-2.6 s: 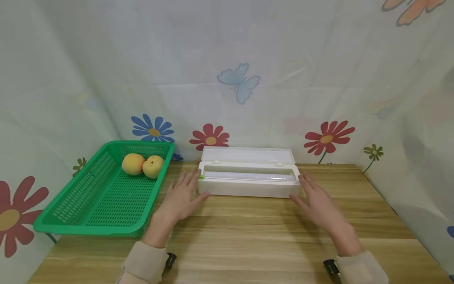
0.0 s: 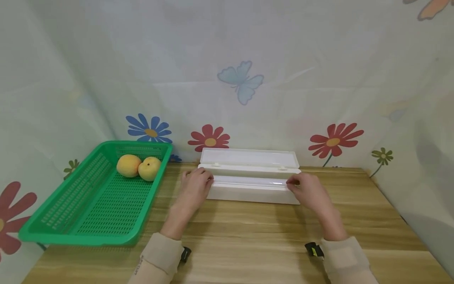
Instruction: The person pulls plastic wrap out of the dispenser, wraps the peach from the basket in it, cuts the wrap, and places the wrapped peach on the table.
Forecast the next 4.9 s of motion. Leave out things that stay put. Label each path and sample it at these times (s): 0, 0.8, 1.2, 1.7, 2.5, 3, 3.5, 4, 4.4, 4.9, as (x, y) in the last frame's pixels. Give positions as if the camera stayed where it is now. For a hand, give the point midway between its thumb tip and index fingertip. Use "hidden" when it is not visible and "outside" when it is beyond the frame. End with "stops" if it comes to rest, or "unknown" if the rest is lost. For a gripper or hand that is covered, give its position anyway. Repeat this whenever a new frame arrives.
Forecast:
left hand: (217, 179) (216, 176) (215, 178) (216, 175) (216, 173) (216, 175) (216, 180) (216, 176) (215, 173) (215, 170)
right hand: (289, 184) (290, 180) (291, 178) (293, 177) (291, 178) (289, 182) (292, 181) (293, 179) (294, 177) (296, 174)

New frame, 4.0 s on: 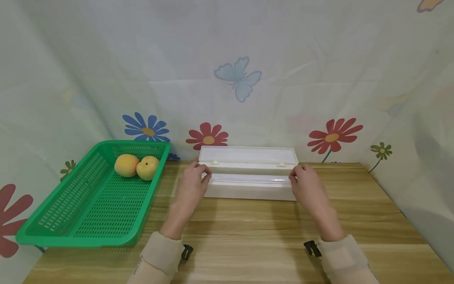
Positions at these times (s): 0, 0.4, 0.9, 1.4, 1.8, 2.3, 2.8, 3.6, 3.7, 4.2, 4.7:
left hand: (215, 174) (214, 171) (213, 168) (214, 167) (213, 166) (213, 165) stops
right hand: (292, 177) (293, 174) (295, 171) (296, 169) (297, 168) (299, 167) (300, 166) (302, 166) (302, 166) (303, 166) (306, 168)

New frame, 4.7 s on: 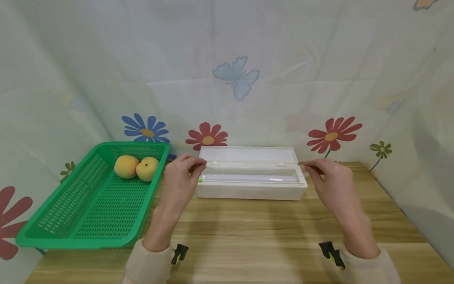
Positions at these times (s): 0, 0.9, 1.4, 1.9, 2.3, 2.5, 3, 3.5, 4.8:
clear plastic wrap: (253, 171) (254, 173) (255, 174) (255, 175) (255, 175) (256, 176) (256, 180) (256, 193) (251, 220)
left hand: (210, 164) (208, 166) (207, 168) (206, 170) (205, 171) (205, 171) (203, 178) (204, 195) (207, 244)
right hand: (306, 167) (312, 170) (314, 172) (317, 172) (319, 173) (320, 173) (322, 181) (319, 205) (304, 250)

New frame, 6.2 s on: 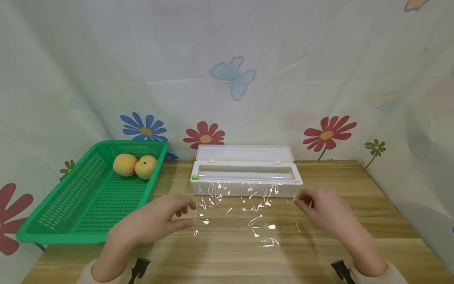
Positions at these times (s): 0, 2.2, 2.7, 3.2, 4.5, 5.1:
yellow-red peach: (145, 167) (146, 168) hidden hidden (178, 149) (218, 177)
left hand: (201, 214) (157, 161) unknown
right hand: (296, 201) (294, 180) stops

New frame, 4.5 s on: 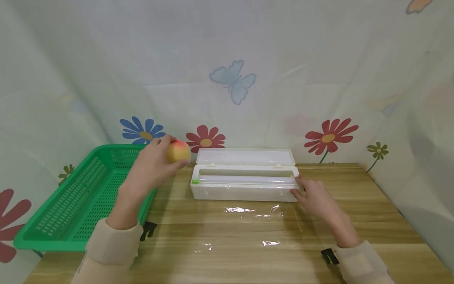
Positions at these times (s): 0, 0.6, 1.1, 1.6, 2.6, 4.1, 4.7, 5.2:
clear plastic wrap: (246, 219) (246, 219) (246, 219) (246, 219) (260, 216) (258, 207) (256, 203) (252, 198)
yellow-red peach: (178, 153) (218, 182) (240, 203) (250, 217) (248, 225) (248, 216) (246, 212) (244, 204)
left hand: (187, 152) (224, 181) (245, 203) (254, 216) (252, 224) (251, 213) (250, 210) (249, 201)
right hand: (294, 183) (295, 183) (296, 183) (295, 183) (276, 242) (273, 225) (265, 230) (259, 220)

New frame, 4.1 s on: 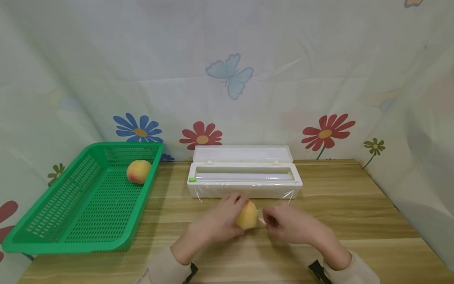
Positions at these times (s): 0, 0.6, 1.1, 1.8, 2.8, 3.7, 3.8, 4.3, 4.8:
clear plastic wrap: (257, 207) (255, 203) (251, 197) (242, 194) (237, 194) (234, 193) (234, 193) (233, 189) (231, 187)
yellow-red peach: (245, 215) (244, 210) (242, 202) (239, 197) (237, 197) (238, 195) (239, 193) (238, 188) (237, 186)
left hand: (249, 211) (247, 208) (247, 199) (242, 187) (241, 184) (234, 185) (234, 189) (236, 189) (237, 186)
right hand: (271, 223) (263, 228) (257, 218) (250, 205) (245, 196) (244, 193) (244, 193) (243, 187) (241, 186)

